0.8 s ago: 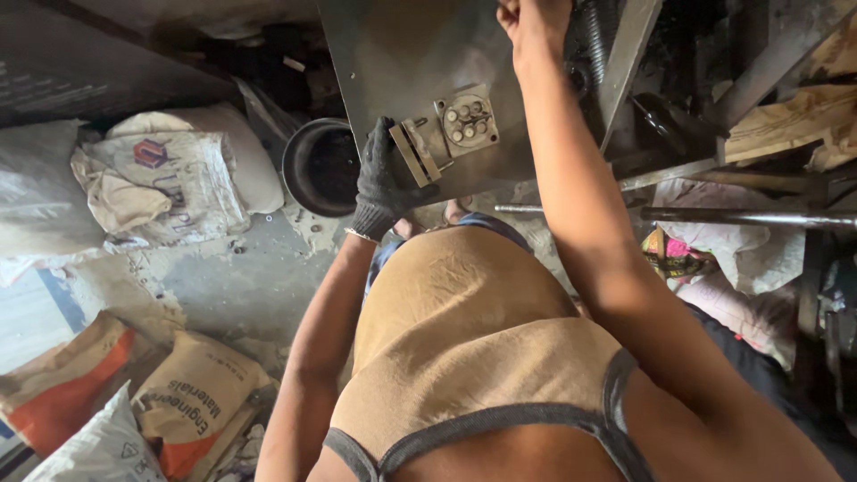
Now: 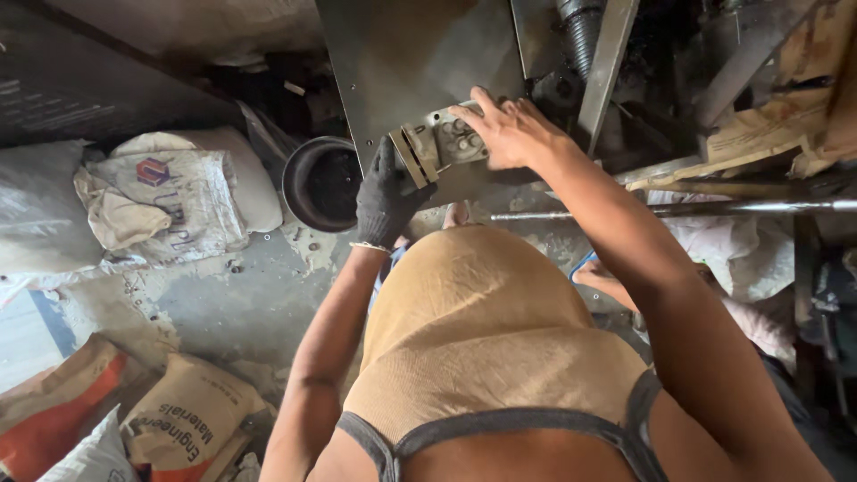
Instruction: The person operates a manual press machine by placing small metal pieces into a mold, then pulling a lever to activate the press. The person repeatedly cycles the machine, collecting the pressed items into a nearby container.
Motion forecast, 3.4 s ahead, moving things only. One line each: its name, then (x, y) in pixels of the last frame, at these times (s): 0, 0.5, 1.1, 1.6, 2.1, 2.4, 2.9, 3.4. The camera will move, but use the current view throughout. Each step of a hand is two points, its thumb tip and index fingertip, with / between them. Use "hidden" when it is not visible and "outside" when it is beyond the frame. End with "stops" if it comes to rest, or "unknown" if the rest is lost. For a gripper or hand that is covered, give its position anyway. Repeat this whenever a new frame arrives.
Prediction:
layered metal mold half: (416, 154) (430, 146) (452, 117) (517, 17) outside outside hidden hidden
square mold plate with round cavities: (459, 135) (456, 144) (469, 128) (529, 25) outside outside hidden hidden
long steel press lever: (703, 209) (703, 209) (703, 209) (703, 209) (703, 209) (703, 209) (703, 209) (711, 237)
left hand: (435, 188)/(385, 133) (436, 187)/(415, 118) (465, 147)/(437, 114) (531, 32)/(502, 4) (535, 7)/outside outside outside outside
right hand: (503, 149)/(456, 107) (472, 164)/(472, 110) (621, 157)/(631, 150) (632, 130)/(644, 116) (634, 136)/(647, 123) (647, 135)/(651, 124) (684, 132)/(697, 123) (740, 228)/(740, 220)

